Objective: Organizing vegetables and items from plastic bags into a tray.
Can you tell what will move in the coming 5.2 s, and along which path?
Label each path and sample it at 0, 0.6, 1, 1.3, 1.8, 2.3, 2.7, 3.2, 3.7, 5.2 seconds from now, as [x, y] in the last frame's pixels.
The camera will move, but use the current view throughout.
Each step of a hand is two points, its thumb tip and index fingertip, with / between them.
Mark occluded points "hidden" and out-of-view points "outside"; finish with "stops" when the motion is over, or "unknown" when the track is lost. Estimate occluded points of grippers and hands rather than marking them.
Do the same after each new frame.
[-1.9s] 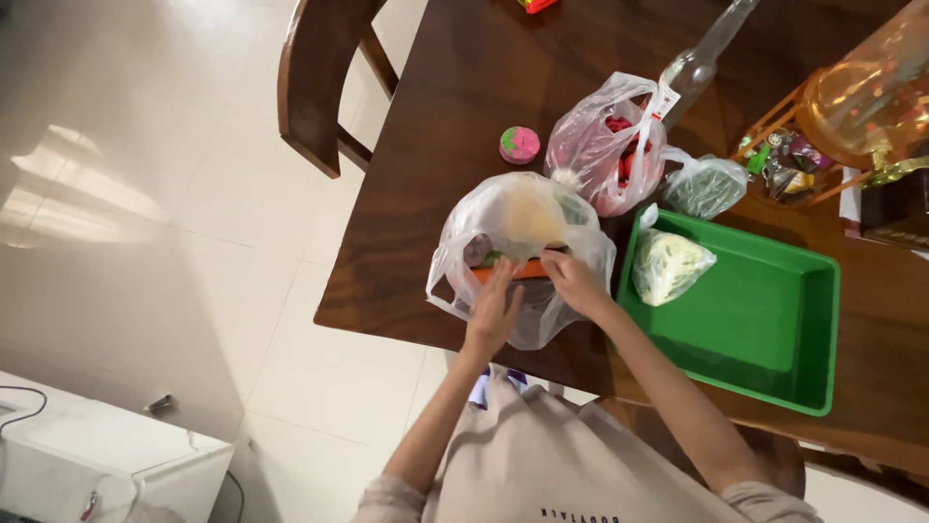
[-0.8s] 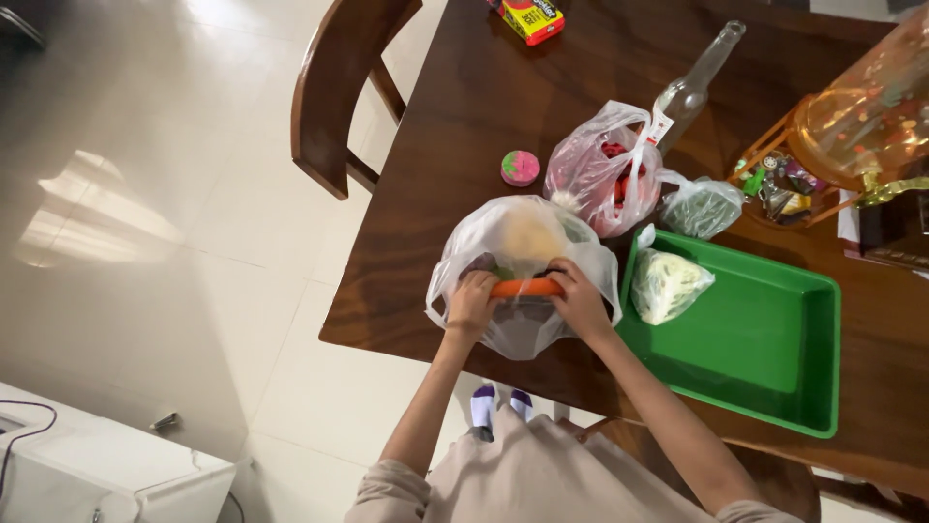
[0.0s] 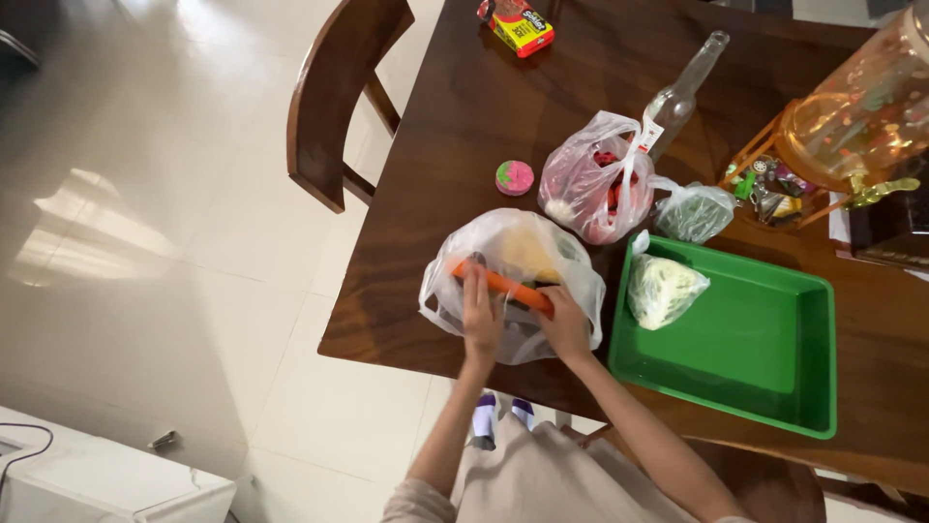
orange carrot: [505, 286] [503, 289] [605, 271] [736, 270] [729, 317] [688, 333] [702, 328] [726, 353] stops
bag of yellow corn: [528, 253] [528, 253] [528, 253] [528, 253] [528, 253] [528, 253] [528, 253] [528, 253] [528, 253] [552, 279]
left hand: [500, 295]/[481, 269] [517, 323]/[513, 301] [588, 327]/[586, 275] [707, 321]/[705, 272] [703, 324]/[707, 315] [678, 329]/[679, 322] [701, 327]/[698, 311] [611, 309]/[613, 262] [472, 350]/[469, 299] [528, 264]/[528, 256]
right hand: [533, 309]/[540, 290] [535, 318]/[528, 290] [614, 327]/[617, 283] [718, 328]/[732, 293] [750, 346]/[748, 324] [709, 345]/[700, 337] [705, 346]/[698, 335] [735, 318]/[715, 285] [620, 310]/[604, 272] [597, 279]/[589, 267]

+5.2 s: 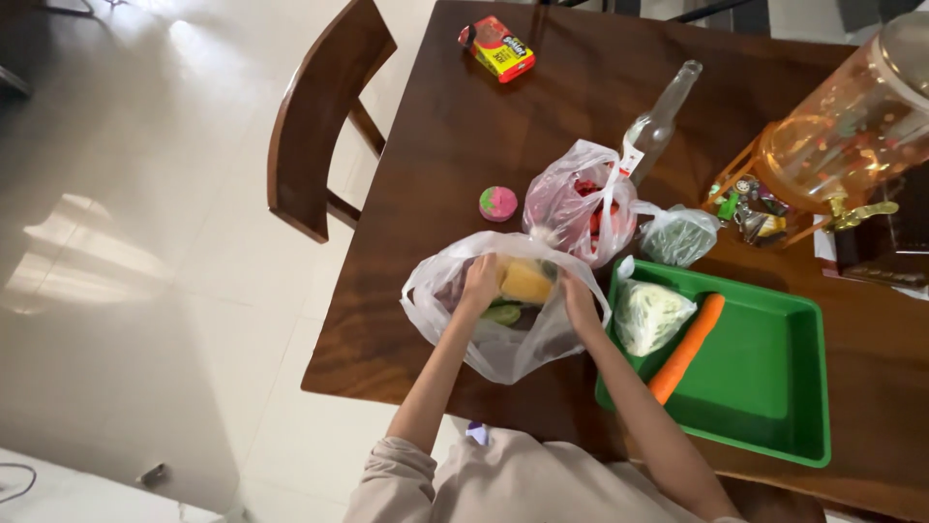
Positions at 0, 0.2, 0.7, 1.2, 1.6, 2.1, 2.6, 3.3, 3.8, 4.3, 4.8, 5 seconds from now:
bag of yellow corn: [523, 280] [520, 283] [514, 291] [515, 280] [512, 286] [513, 292] [506, 299] [488, 312] [579, 313] [746, 355] [743, 327] [761, 323]
left hand: [499, 266]/[498, 258] [498, 268]/[495, 263] [486, 245]/[489, 254] [489, 259]/[486, 255] [480, 253]/[484, 260] [477, 262]/[491, 274] [480, 260]/[485, 266] [454, 289]/[468, 289] [546, 278]/[567, 263] [734, 300]/[756, 304] [740, 290]/[747, 278] [769, 294]/[774, 273]
right hand: [566, 279]/[559, 268] [570, 276]/[561, 264] [568, 278]/[561, 275] [546, 271]/[535, 265] [544, 284]/[537, 278] [540, 279]/[532, 290] [528, 283]/[511, 285] [521, 301]/[505, 285] [637, 321]/[615, 306] [821, 382]/[801, 354] [808, 329]/[801, 314] [822, 317]/[821, 302]

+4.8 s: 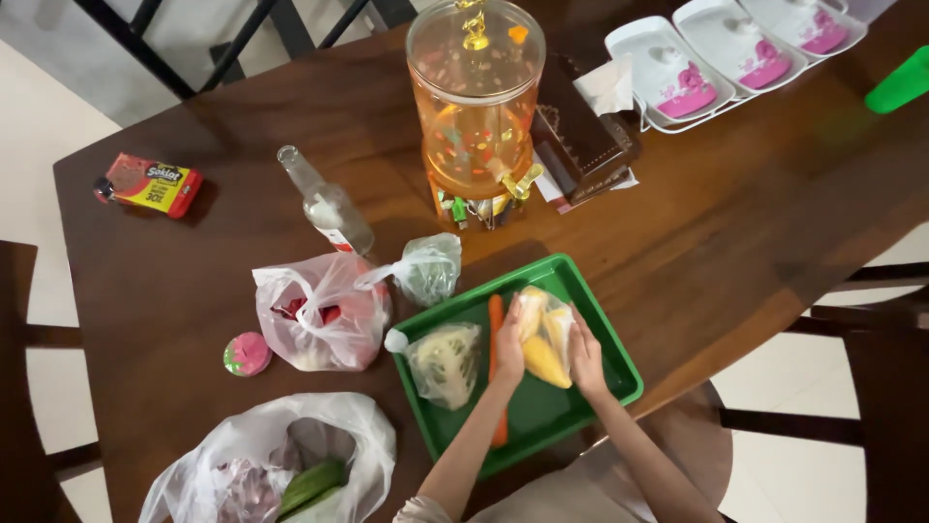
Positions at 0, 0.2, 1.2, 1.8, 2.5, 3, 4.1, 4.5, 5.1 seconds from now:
green cucumber: [314, 491] [314, 491] [314, 491] [314, 491] [314, 491] [314, 491] [344, 522] outside outside
left hand: [514, 316]/[517, 296] [530, 312]/[525, 288] [387, 414]/[371, 372] outside outside/[286, 498] outside outside outside outside
right hand: [574, 324]/[568, 306] [574, 310]/[570, 289] [464, 368]/[452, 334] [318, 499]/[301, 465] [297, 478]/[284, 471] [303, 486]/[297, 478] [314, 478]/[326, 479] outside outside

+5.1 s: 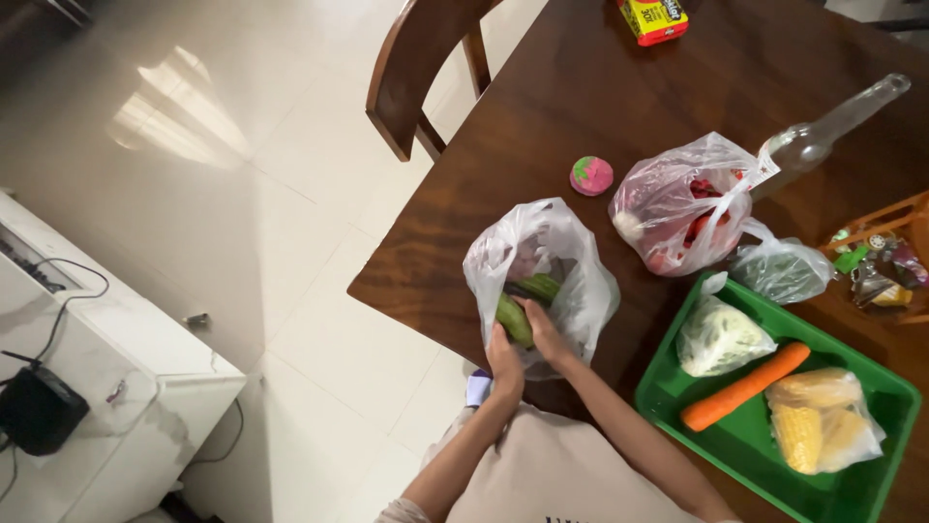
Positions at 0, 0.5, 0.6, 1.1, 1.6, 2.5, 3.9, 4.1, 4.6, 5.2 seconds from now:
green cucumber: [514, 321] [575, 304] [613, 305] [768, 381] [759, 375] [703, 395] stops
green cucumber: [540, 288] [540, 288] [540, 288] [540, 288] [540, 288] [540, 288] [540, 288] [540, 288] [535, 311] [524, 322]
left hand: [497, 325]/[503, 315] [576, 343]/[563, 296] [612, 352]/[606, 299] [773, 419]/[785, 376] [765, 396]/[774, 371] [753, 350]/[770, 323] [519, 304]/[528, 277] [520, 312]/[529, 294] [498, 308]/[501, 296] [516, 313]/[505, 294]
right hand: [530, 302]/[512, 298] [603, 330]/[593, 298] [637, 342]/[636, 306] [770, 420]/[784, 394] [750, 394]/[762, 389] [820, 438]/[808, 405] [596, 296]/[583, 269] [583, 290]/[570, 269] [559, 291]/[554, 289] [542, 310]/[534, 307]

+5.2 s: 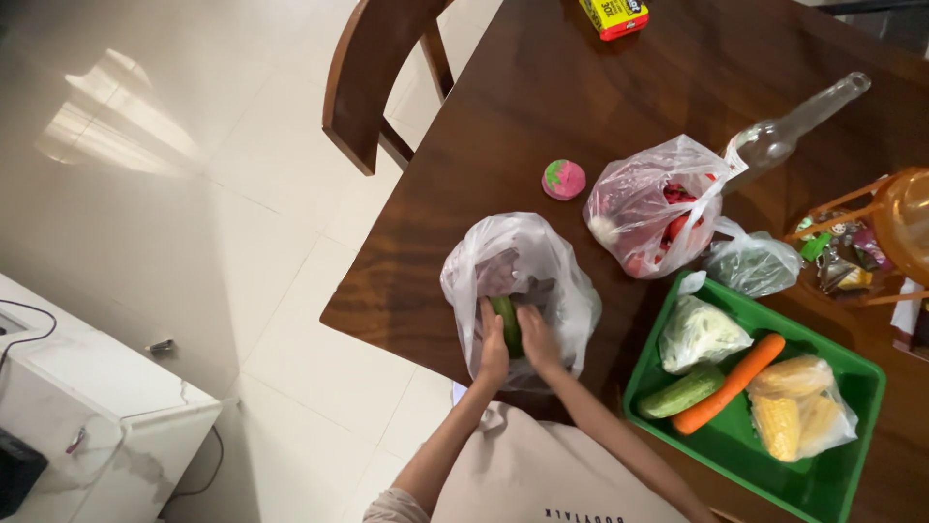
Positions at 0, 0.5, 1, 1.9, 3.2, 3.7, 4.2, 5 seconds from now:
green cucumber: [507, 324] [519, 313] [627, 318] [750, 378] [725, 391] stops
bag of reddish shallots: [499, 272] [499, 272] [499, 272] [499, 272] [499, 272] [499, 272] [499, 272] [486, 246]
left hand: [497, 317]/[485, 297] [516, 320]/[503, 287] [639, 334]/[636, 289] [787, 392]/[783, 362] [703, 334]/[711, 287] [480, 328]/[470, 281] [488, 314]/[483, 276] [445, 229]/[450, 213]
right hand: [523, 311]/[516, 308] [535, 326]/[533, 298] [649, 349]/[658, 314] [771, 412]/[782, 396] [748, 355]/[761, 322] [631, 316]/[619, 278] [579, 305]/[565, 274] [529, 239]/[525, 233]

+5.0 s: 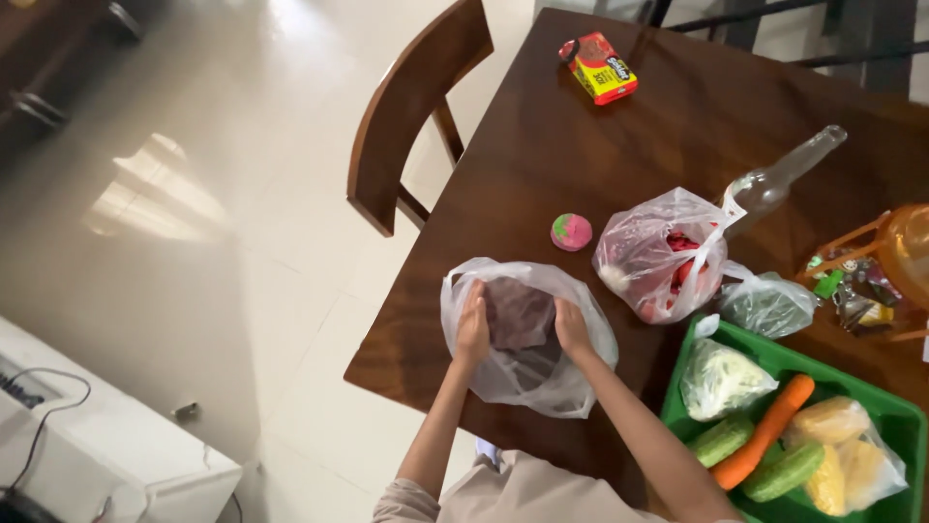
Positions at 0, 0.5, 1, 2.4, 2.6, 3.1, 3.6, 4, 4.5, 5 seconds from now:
bag of reddish shallots: [517, 312] [511, 324] [510, 324] [511, 318] [511, 321] [512, 317] [517, 329] [519, 332] [551, 355] [671, 374]
left hand: [478, 299]/[482, 282] [452, 302]/[462, 295] [467, 296]/[481, 289] [488, 282]/[478, 269] [486, 280]/[480, 267] [474, 306]/[474, 290] [483, 323]/[486, 312] [476, 322]/[479, 310] [517, 326]/[518, 321] [651, 329]/[670, 323]
right hand: [559, 304]/[553, 297] [571, 296]/[564, 298] [548, 315]/[543, 308] [533, 283]/[537, 283] [532, 299]/[525, 293] [557, 310]/[558, 299] [580, 312]/[564, 317] [567, 316]/[573, 309] [619, 343]/[622, 345] [756, 369]/[771, 370]

